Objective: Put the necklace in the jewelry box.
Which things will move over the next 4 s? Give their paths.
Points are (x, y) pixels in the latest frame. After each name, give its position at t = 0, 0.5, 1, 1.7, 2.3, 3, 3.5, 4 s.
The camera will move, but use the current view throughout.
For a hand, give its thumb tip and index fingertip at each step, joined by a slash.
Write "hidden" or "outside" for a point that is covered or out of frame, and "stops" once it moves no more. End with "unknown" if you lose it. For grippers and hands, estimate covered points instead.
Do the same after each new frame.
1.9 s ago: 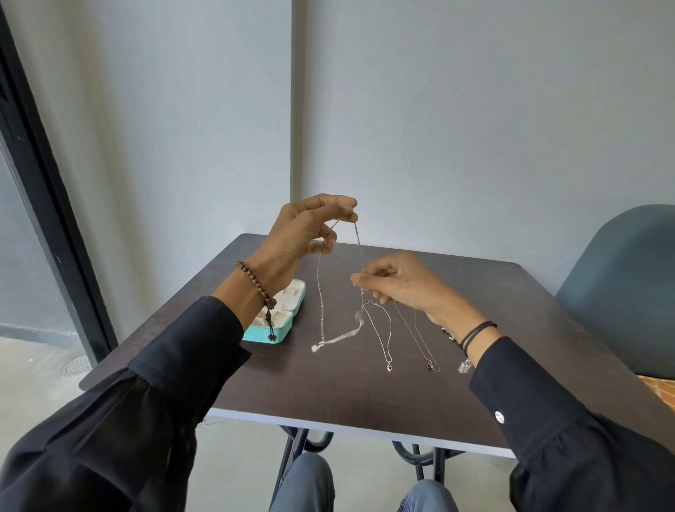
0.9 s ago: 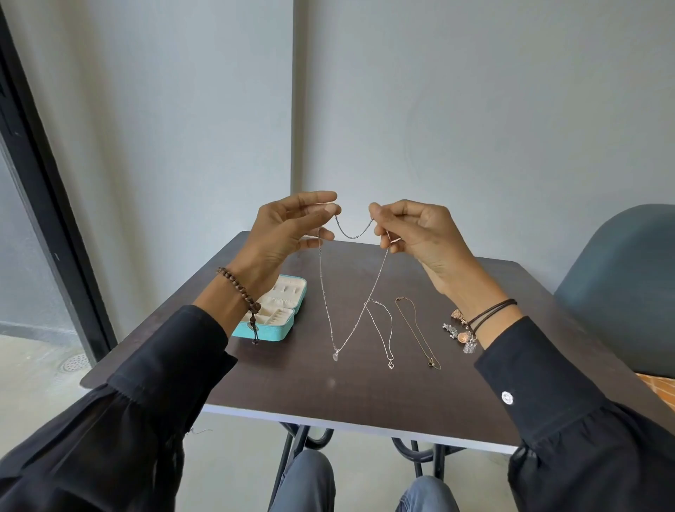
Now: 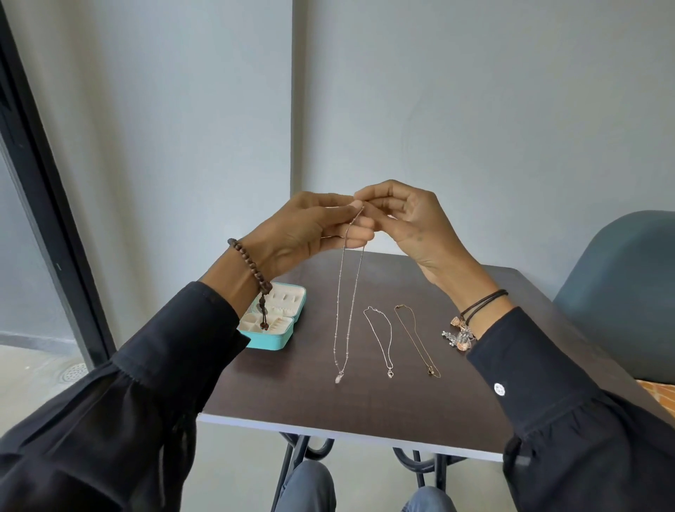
long silver necklace with oval pendant: (348, 293) (360, 297) (369, 299) (351, 331) (352, 350) stops
left hand: (360, 210)/(368, 216) (382, 207)/(372, 215) (384, 204)/(372, 217) (349, 269)/(349, 268) (337, 303)/(345, 301) (394, 301)/(398, 300) (401, 299)/(392, 297) (402, 292)/(404, 291)
right hand: (361, 207)/(358, 202) (378, 217)/(371, 201) (384, 218)/(377, 210) (357, 274)/(356, 267) (359, 301)/(357, 298) (417, 306)/(409, 298) (409, 306)/(408, 306) (426, 288)/(415, 286)

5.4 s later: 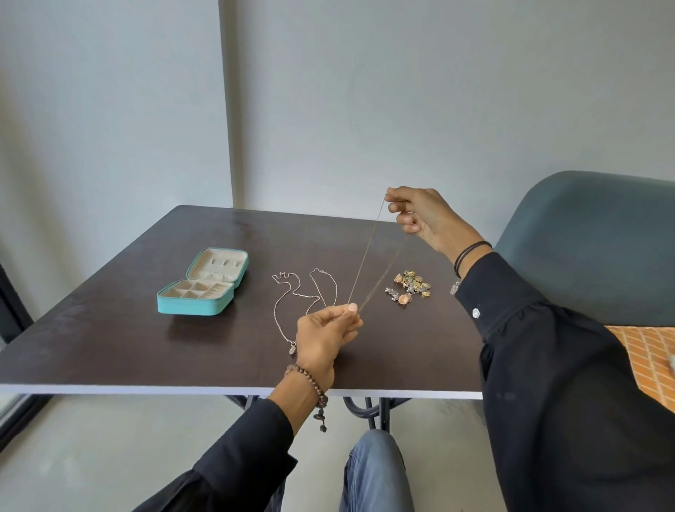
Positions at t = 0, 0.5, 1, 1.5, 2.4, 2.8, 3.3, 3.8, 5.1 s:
short silver necklace with heart pendant: (326, 292) (326, 292) (326, 292) (326, 292) (326, 292) (323, 291) (320, 287) (331, 246) (335, 282)
thin gold necklace: (378, 257) (367, 273) (370, 288) (361, 295) (360, 299) (357, 306) stops
left hand: (355, 309)/(356, 311) (348, 319)/(349, 306) (379, 336)/(372, 340) (382, 340)/(380, 347) (367, 322)/(367, 329) (329, 309)/(328, 315) (319, 296)/(321, 293) (339, 259)/(343, 260) (341, 324)/(341, 321)
right hand: (389, 193)/(387, 202) (378, 219)/(374, 226) (367, 245)/(364, 248) (354, 267)/(349, 267) (349, 262)/(345, 263) (325, 274)/(326, 277) (324, 256)/(327, 256) (340, 202)/(335, 205) (350, 238)/(340, 242)

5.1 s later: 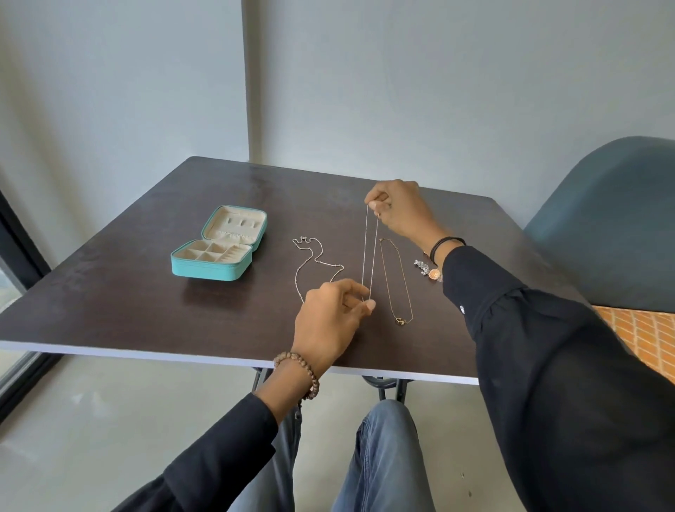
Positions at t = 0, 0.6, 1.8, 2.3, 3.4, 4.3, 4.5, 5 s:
long silver necklace with oval pendant: (312, 270) (312, 270) (312, 270) (303, 271) (318, 234) (309, 212) (312, 213) (302, 228)
short silver necklace with heart pendant: (369, 254) (363, 269) (363, 282) stops
left hand: (371, 300)/(370, 295) (373, 302)/(373, 299) (329, 279)/(333, 276) (295, 277)/(296, 273) (318, 267)/(327, 273) (314, 281)/(318, 279) (317, 289)/(323, 289) (321, 318)/(311, 309)
right hand: (382, 203)/(370, 207) (367, 223)/(353, 227) (337, 230)/(335, 231) (306, 235)/(303, 239) (340, 146)/(338, 153) (361, 116)/(358, 117) (361, 119)/(357, 117) (360, 138)/(353, 136)

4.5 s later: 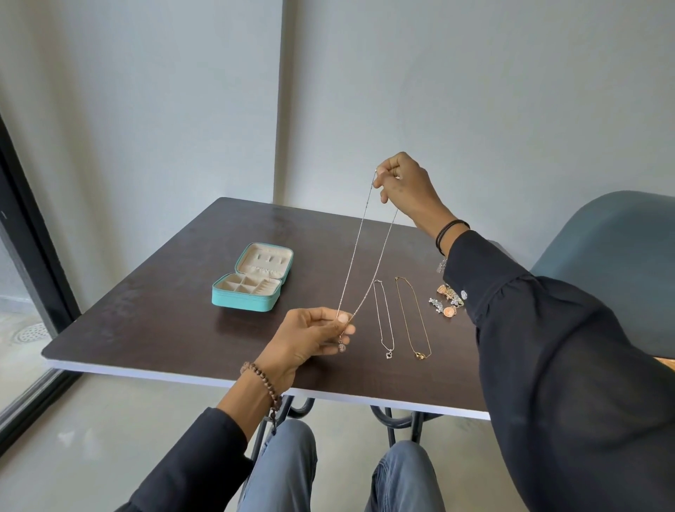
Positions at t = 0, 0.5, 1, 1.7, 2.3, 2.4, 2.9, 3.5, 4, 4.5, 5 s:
long silver necklace with oval pendant: (367, 255) (356, 267) (341, 279) (331, 296) (334, 297) (334, 297) (342, 307) (360, 323) (374, 305) (404, 303) (408, 320)
left hand: (345, 322)/(350, 322) (349, 349)/(340, 340) (346, 353)/(342, 348) (344, 367)/(346, 363) (350, 362)/(352, 363) (352, 357)/(355, 361) (334, 288)/(340, 285) (358, 264)/(351, 277) (346, 219)/(360, 229) (350, 215)/(353, 203) (365, 232)/(378, 260)
right hand: (385, 175)/(382, 173) (384, 190)/(377, 188) (370, 203)/(362, 201) (357, 240)/(349, 244) (345, 262)/(341, 264) (344, 263)/(340, 264) (346, 255)/(340, 248) (360, 264)/(355, 251) (351, 283)/(355, 273) (354, 286)/(353, 287) (371, 272)/(367, 255)

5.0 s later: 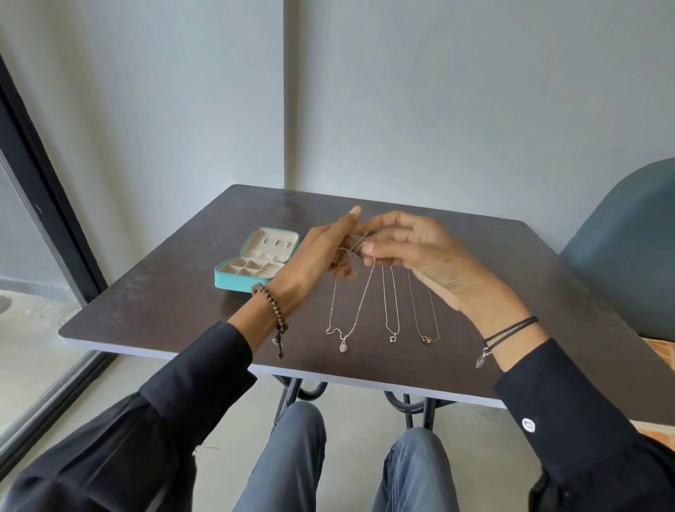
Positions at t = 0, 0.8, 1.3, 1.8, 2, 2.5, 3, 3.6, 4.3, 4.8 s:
long silver necklace with oval pendant: (350, 287) (346, 287) (343, 269) (341, 273) (347, 271) (370, 281) (362, 288) (363, 280) (382, 262) (374, 272)
left hand: (359, 208)/(375, 238) (333, 214)/(362, 235) (325, 199)/(347, 206) (336, 210)/(350, 209) (345, 216)/(363, 226) (367, 234)/(383, 273) (369, 237)/(376, 277) (366, 220)/(380, 254) (362, 223)/(369, 261) (367, 212)/(380, 261)
right hand: (366, 250)/(363, 232) (360, 263)/(357, 258) (351, 285)/(349, 285) (352, 291)/(353, 296) (359, 276)/(356, 280) (385, 251)/(384, 249) (381, 260)/(372, 263) (368, 273)/(368, 255) (414, 226)/(400, 230) (390, 228)/(397, 278)

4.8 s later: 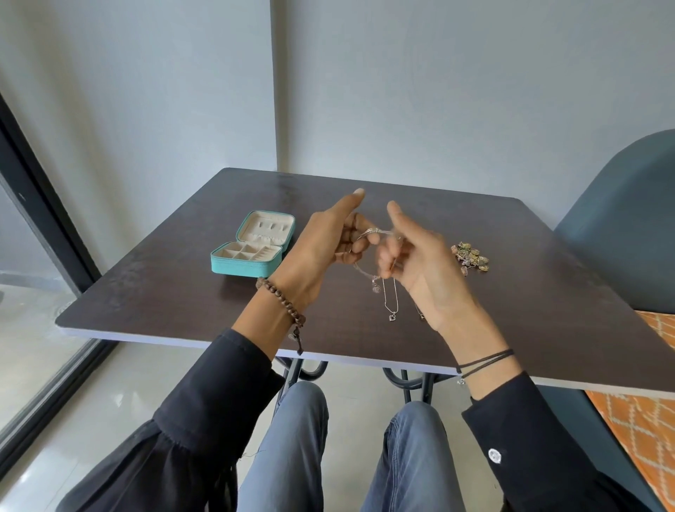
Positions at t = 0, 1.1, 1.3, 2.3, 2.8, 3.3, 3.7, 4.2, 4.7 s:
long silver necklace with oval pendant: (373, 252) (378, 256) (383, 238) (365, 257) (362, 249) (344, 254) (315, 233) (288, 221) (283, 222)
left hand: (365, 192)/(379, 240) (372, 200)/(376, 256) (369, 207)/(380, 251) (376, 224)/(356, 256) (361, 209)/(342, 245) (346, 221)/(328, 248) (294, 205)/(305, 223) (232, 215)/(234, 221) (247, 228)/(246, 245)
right hand: (389, 207)/(397, 257) (399, 205)/(416, 253) (412, 197)/(432, 234) (381, 230)/(388, 258) (373, 206)/(368, 271) (354, 226)/(352, 252) (311, 190)/(312, 217) (284, 180)/(286, 202) (281, 184)/(282, 204)

